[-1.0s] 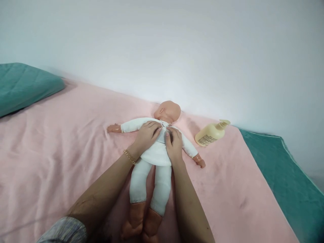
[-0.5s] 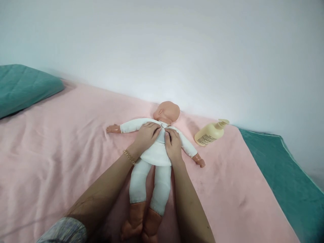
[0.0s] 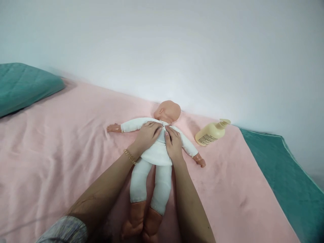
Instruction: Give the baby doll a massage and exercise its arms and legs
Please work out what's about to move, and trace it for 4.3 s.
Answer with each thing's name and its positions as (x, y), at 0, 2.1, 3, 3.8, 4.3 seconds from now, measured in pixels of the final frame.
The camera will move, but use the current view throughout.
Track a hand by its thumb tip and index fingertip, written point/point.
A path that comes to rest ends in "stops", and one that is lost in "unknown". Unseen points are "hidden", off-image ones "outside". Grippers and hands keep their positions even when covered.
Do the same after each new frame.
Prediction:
left hand: (161, 129)/(163, 128) (157, 150)/(158, 159) (158, 147)/(159, 154) (158, 141)/(158, 148) (156, 137)/(158, 145)

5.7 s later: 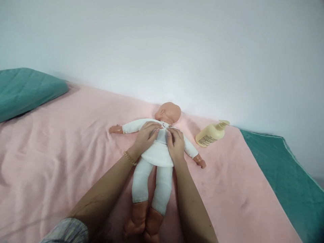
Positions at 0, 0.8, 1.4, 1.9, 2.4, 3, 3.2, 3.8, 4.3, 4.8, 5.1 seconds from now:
left hand: (159, 129)/(163, 129) (158, 129)/(162, 129) (159, 129)/(162, 128) (159, 130)/(162, 126) (159, 130)/(161, 124) (159, 130)/(162, 124) (158, 129)/(161, 122) (160, 156)/(163, 161) (158, 153)/(158, 154) (157, 148)/(157, 147) (159, 146)/(156, 150)
right hand: (170, 133)/(166, 129) (167, 133)/(165, 128) (166, 133)/(163, 129) (166, 133)/(165, 127) (166, 133)/(166, 126) (167, 133)/(166, 126) (173, 134)/(170, 129) (169, 157)/(172, 166) (168, 160)/(171, 165) (168, 150)/(162, 157) (168, 151)/(162, 158)

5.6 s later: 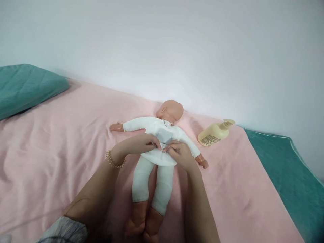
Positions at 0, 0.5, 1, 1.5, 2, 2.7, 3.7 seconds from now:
left hand: (155, 145)/(161, 152) (155, 139)/(162, 145) (157, 131)/(166, 132) (159, 130)/(167, 131) (160, 129)/(167, 129) (164, 128)/(165, 128) (163, 128)/(164, 121)
right hand: (169, 148)/(163, 154) (172, 142)/(166, 147) (176, 131)/(170, 134) (168, 129)/(166, 135) (171, 127)/(167, 129) (171, 129)/(167, 129) (170, 128)/(166, 125)

